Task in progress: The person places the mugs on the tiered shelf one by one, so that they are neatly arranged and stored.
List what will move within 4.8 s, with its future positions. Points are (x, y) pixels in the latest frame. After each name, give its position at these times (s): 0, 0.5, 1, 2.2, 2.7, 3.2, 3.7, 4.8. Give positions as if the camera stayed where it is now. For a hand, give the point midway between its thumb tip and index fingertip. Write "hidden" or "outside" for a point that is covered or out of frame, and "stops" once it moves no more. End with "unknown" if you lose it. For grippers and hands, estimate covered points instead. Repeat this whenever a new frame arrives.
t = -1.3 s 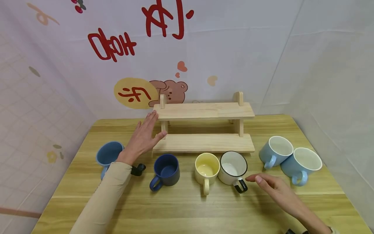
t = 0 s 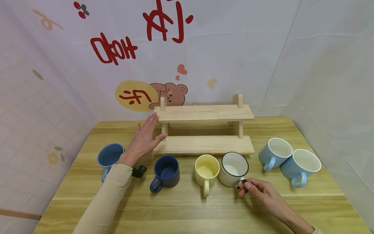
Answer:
white mug with black rim and handle: (234, 170) (237, 158) (242, 141) (237, 108) (234, 103) (230, 101) stops
right hand: (245, 188) (249, 177) (252, 160) (243, 122) (237, 113) (232, 109) (229, 108) (246, 122)

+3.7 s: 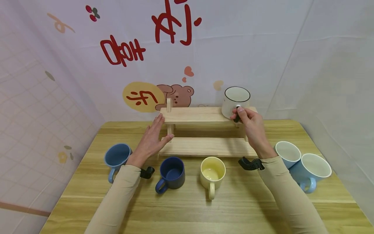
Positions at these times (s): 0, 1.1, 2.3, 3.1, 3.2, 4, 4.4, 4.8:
yellow mug: (213, 174) (213, 174) (213, 174) (212, 173) (212, 174) (210, 171) (211, 162) (209, 157)
right hand: (236, 110) (254, 124) (220, 192) (209, 196) (210, 196) (216, 193) (217, 185) (215, 178)

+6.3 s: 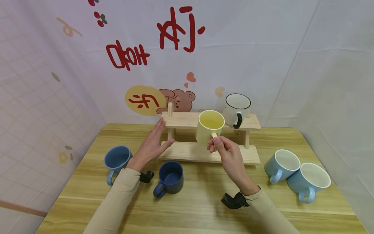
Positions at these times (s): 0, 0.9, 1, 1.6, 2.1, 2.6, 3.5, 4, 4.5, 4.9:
yellow mug: (210, 127) (208, 112) (208, 110) stops
right hand: (212, 143) (207, 123) (207, 120) (207, 116) (207, 116) (210, 120) (220, 159) (223, 167) stops

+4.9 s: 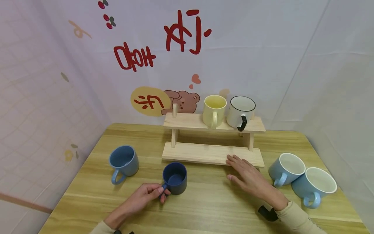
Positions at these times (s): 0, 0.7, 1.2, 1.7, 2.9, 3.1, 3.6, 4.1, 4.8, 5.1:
navy blue mug: (175, 178) (179, 180) (183, 171) (188, 157) (191, 121) (191, 116) (188, 110) stops
left hand: (164, 194) (167, 196) (172, 189) (180, 175) (188, 135) (189, 130) (188, 121) (189, 118) (190, 118) (186, 121)

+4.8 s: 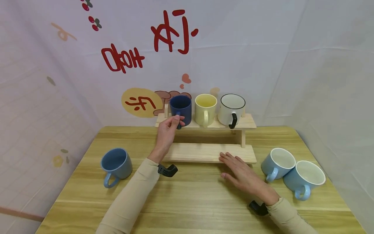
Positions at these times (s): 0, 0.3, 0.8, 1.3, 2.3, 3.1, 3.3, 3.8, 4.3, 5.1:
left hand: (181, 118) (177, 121) (167, 133) (148, 147) (101, 165) (96, 176) (102, 178) (110, 180) (109, 181) (112, 179)
right hand: (221, 168) (224, 164) (228, 165) stops

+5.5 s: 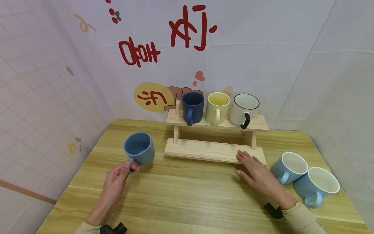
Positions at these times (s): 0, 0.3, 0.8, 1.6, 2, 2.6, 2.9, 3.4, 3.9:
medium blue mug with blue interior: (140, 149) (146, 146) (160, 147) (179, 148) (182, 147) (190, 142) (194, 140) (198, 138) (199, 137)
left hand: (131, 167) (138, 165) (154, 165) (175, 166) (179, 164) (190, 159) (197, 158) (202, 156) (202, 155)

